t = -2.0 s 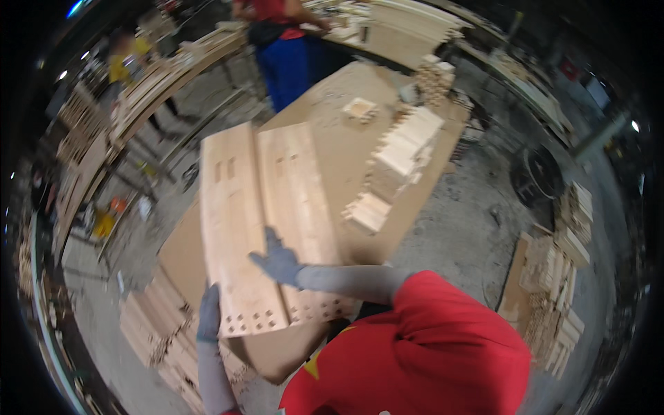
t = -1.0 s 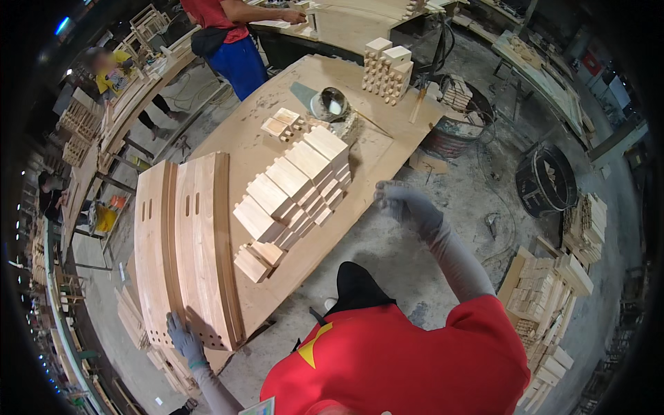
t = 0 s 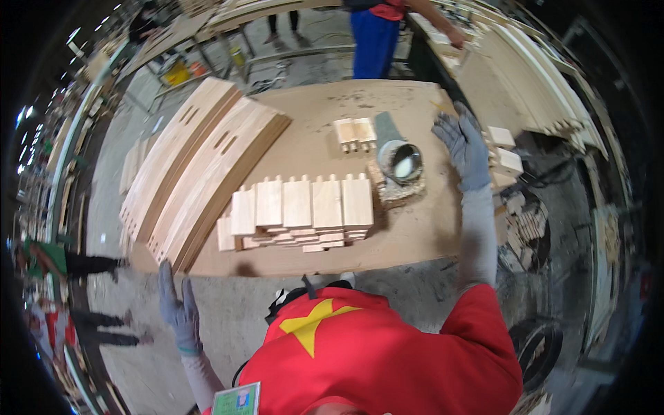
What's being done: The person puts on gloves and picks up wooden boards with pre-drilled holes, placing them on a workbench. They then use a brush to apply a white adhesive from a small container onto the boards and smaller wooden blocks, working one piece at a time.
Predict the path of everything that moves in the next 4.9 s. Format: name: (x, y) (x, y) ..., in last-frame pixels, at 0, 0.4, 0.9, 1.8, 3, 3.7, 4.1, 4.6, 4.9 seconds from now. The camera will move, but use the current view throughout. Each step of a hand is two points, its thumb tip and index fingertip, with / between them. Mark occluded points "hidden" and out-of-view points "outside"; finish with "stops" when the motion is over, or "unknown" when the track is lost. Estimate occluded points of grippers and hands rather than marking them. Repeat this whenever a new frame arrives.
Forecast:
glue cup with flat grey handle: (399, 161) (403, 159) (178, 228) (78, 249) (81, 196) (147, 186) stops
thin wooden-handled glue brush: (444, 110) hidden hidden (82, 233) (109, 209) (194, 90) (203, 83) (185, 111) (190, 101)
left hand: (182, 281)/(166, 263) (202, 267)/(188, 248) (167, 196)/(229, 162) (78, 246)/(85, 228) (90, 195)/(98, 174) (132, 190)/(147, 174) stops
right hand: (462, 123)/(453, 112) (400, 118)/(396, 112) (214, 133)/(212, 126) (92, 237)/(91, 231) (127, 205)/(127, 199) (189, 96)/(197, 94) (194, 93)/(204, 92) (184, 117)/(195, 111) (190, 109)/(200, 104)

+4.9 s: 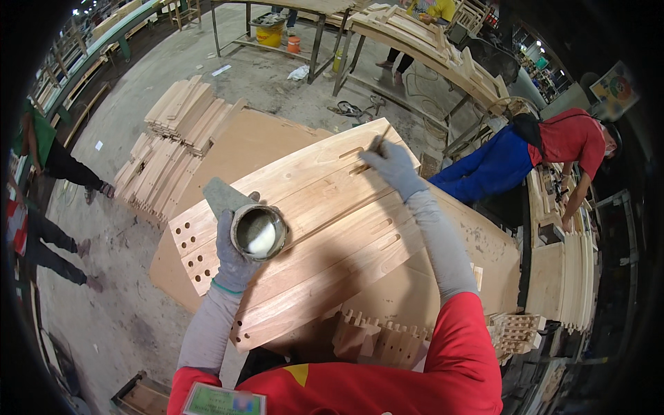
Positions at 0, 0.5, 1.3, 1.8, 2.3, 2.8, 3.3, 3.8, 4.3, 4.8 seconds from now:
glue cup with flat grey handle: (257, 230) (261, 229) (252, 267) (227, 277) (266, 230) (259, 227) (256, 231) (259, 232) (261, 229) (270, 219)
thin wooden-handled glue brush: (375, 146) (369, 144) (376, 318) (347, 373) (349, 321) (386, 130) (375, 126) (367, 133) (387, 131) (421, 128)
left hand: (226, 212)/(258, 197) (227, 211)/(256, 197) (201, 243)/(251, 211) (168, 259)/(212, 219) (217, 214)/(263, 185) (225, 216)/(246, 197) (223, 217)/(248, 199) (223, 218)/(248, 200) (231, 217)/(251, 198) (236, 204)/(260, 190)
right hand: (365, 154)/(374, 155) (355, 155)/(362, 155) (338, 313)/(348, 296) (336, 372)/(338, 365) (359, 328)/(363, 313) (378, 125)/(381, 131) (363, 131)/(371, 135) (353, 136)/(361, 138) (371, 131)/(379, 134) (398, 131)/(402, 127)

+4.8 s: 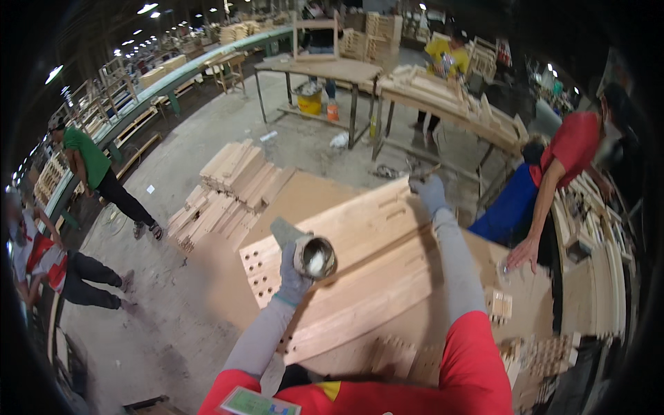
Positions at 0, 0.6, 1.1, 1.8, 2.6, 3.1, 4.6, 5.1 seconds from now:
glue cup with flat grey handle: (313, 256) (205, 271) (195, 278) (184, 260) (175, 272) (174, 273) (186, 274) (174, 280)
thin wooden-handled glue brush: (423, 176) (309, 304) (236, 324) (222, 316) (251, 241) (261, 232) (216, 278) (257, 252)
left hand: (287, 244)/(304, 235) (191, 265)/(207, 243) (164, 265)/(196, 245) (163, 254)/(182, 231) (182, 274)/(167, 258) (181, 275)/(163, 261) (167, 271)/(186, 252) (175, 282)/(171, 265)
right hand: (406, 182)/(409, 179) (307, 302)/(314, 294) (228, 325)/(229, 315) (217, 314)/(217, 305) (240, 244)/(250, 247) (249, 232)/(259, 235) (222, 273)/(228, 273) (245, 256)/(257, 256)

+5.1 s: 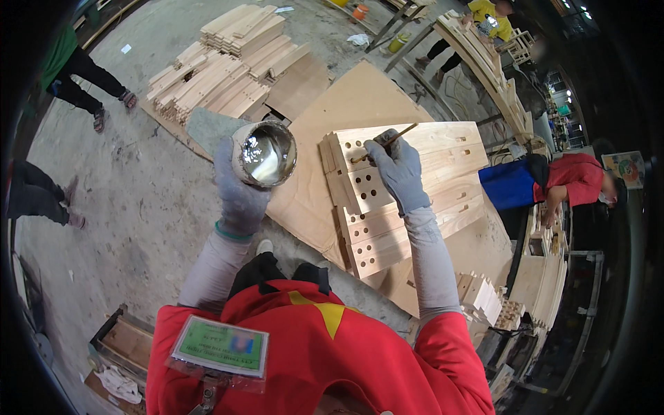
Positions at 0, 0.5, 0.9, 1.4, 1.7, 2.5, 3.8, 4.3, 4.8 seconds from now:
glue cup with flat grey handle: (262, 154) (266, 155) (279, 158) (323, 159) (320, 147) (333, 138) (296, 140) (350, 158) (337, 151)
thin wooden-handled glue brush: (385, 143) (399, 142) (398, 140) (407, 196) (381, 236) (400, 227) (403, 159) (425, 211) (406, 220)
left hand: (271, 158)/(254, 126) (281, 163)/(263, 134) (288, 162)/(276, 135) (336, 171)/(334, 127) (274, 118)/(325, 99) (304, 122)/(336, 101) (306, 153)/(292, 119) (339, 154)/(355, 121) (330, 151)/(333, 111)
right hand: (371, 142)/(374, 145) (383, 137)/(385, 143) (385, 137)/(388, 143) (391, 194)/(399, 182) (377, 240)/(375, 233) (406, 226)/(403, 215) (387, 159)/(391, 167) (424, 211)/(428, 200) (419, 224)/(420, 218)

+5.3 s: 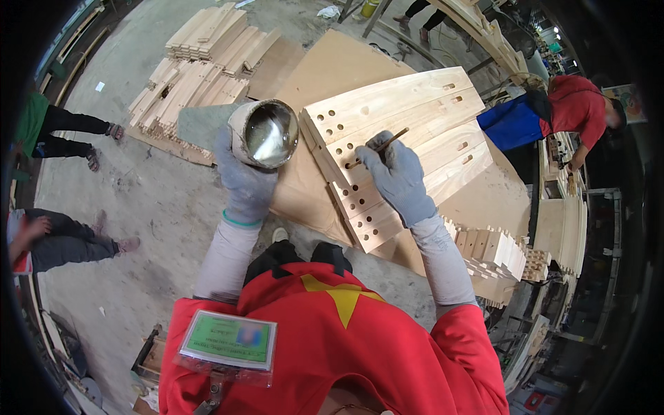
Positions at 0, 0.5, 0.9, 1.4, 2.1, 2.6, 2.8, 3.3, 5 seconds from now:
glue cup with flat grey handle: (262, 133) (260, 130) (255, 132) (370, 186) (314, 319) (259, 259) (270, 127) (261, 68) (258, 62)
thin wooden-handled glue brush: (378, 147) (395, 138) (391, 142) (437, 250) (318, 392) (302, 353) (255, 276) (315, 214) (296, 168)
left hand: (282, 144)/(247, 116) (275, 141)/(249, 109) (259, 142)/(244, 111) (361, 190)/(379, 155) (263, 317)/(332, 267) (166, 215)/(313, 168) (222, 82)/(309, 84) (250, 41)/(277, 49) (254, 83)/(265, 39)
right hand: (363, 151)/(369, 153) (379, 139)/(383, 143) (377, 140)/(383, 144) (423, 232)/(433, 227) (312, 388)/(320, 391) (298, 357)/(313, 354) (249, 275)/(254, 261) (313, 209)/(322, 213) (286, 164)/(291, 158)

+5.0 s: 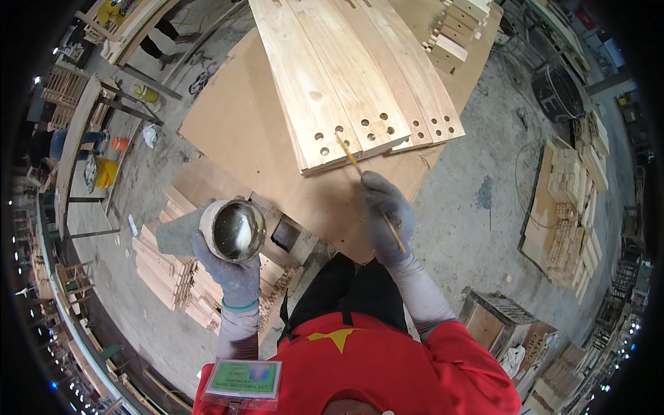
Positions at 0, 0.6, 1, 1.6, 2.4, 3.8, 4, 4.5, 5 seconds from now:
glue cup with flat grey handle: (231, 229) (226, 231) (304, 225) (348, 175) (376, 130) outside outside outside outside
thin wooden-handled glue brush: (371, 193) (367, 204) (440, 186) (526, 183) (547, 197) (568, 48) (558, 33) outside outside
left hand: (256, 234)/(202, 222) (190, 246)/(198, 213) (262, 215)/(310, 189) (311, 159)/(348, 144) (328, 98)/(379, 93) outside outside outside outside
right hand: (362, 203)/(361, 198) (359, 216)/(361, 212) (426, 192)/(429, 185) (521, 190)/(523, 183) (546, 199)/(544, 187) (572, 51)/(567, 47) (561, 35)/(556, 31) outside outside

